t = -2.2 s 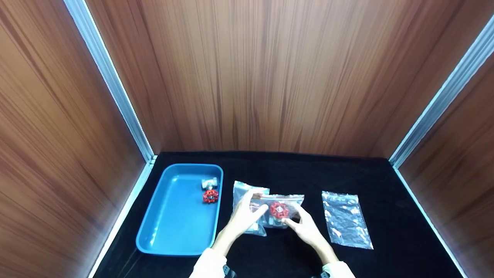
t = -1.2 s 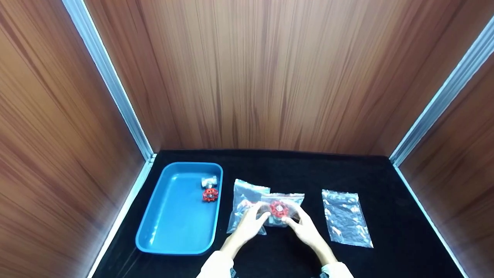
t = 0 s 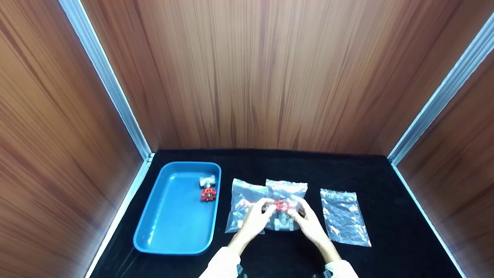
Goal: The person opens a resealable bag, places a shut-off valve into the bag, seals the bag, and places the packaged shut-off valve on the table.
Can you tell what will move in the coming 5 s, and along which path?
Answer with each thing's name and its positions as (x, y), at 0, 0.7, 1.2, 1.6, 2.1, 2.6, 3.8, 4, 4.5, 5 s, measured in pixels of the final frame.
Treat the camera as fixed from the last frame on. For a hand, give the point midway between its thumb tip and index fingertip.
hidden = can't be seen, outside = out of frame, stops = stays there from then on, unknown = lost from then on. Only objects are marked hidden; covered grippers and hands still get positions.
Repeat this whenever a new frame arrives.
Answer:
left hand: (279, 202) (280, 200) (282, 201) (281, 202) (280, 204) (279, 204) (277, 200) (282, 200) (291, 204) (303, 211)
right hand: (293, 202) (294, 200) (296, 202) (296, 202) (295, 202) (297, 202) (308, 202) (313, 202) (326, 202) (342, 208)

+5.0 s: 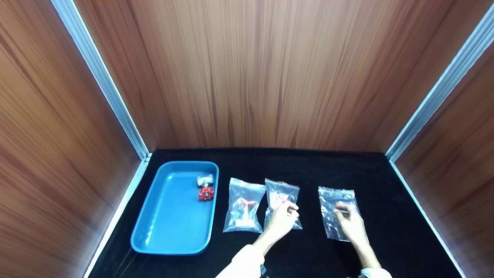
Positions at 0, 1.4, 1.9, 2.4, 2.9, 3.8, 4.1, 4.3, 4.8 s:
clear resealable plastic bag: (340, 214) (336, 217) (332, 221) (329, 218) (321, 216) (303, 212) (300, 211) (299, 211) (298, 215)
left hand: (300, 210) (320, 222) (319, 223) (318, 220) (307, 208) (290, 195) (289, 197) (289, 199) (292, 206)
right hand: (339, 206) (361, 218) (354, 222) (348, 220) (340, 215) (324, 209) (325, 202) (317, 196) (301, 195)

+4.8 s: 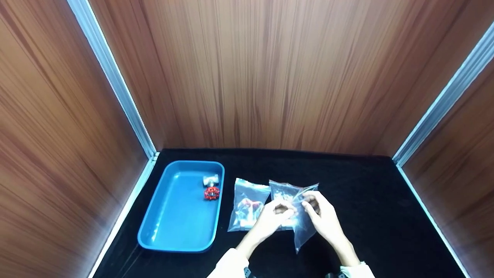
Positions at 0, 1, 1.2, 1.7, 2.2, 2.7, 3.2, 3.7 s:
clear resealable plastic bag: (303, 216) (298, 221) (299, 222) (297, 219) (289, 224) stops
left hand: (297, 207) (286, 203) (285, 204) (282, 205) (273, 206) (271, 207) (272, 206) (264, 200)
right hand: (306, 197) (293, 204) (294, 203) (293, 203) (300, 206) (299, 206) (295, 208) (293, 210)

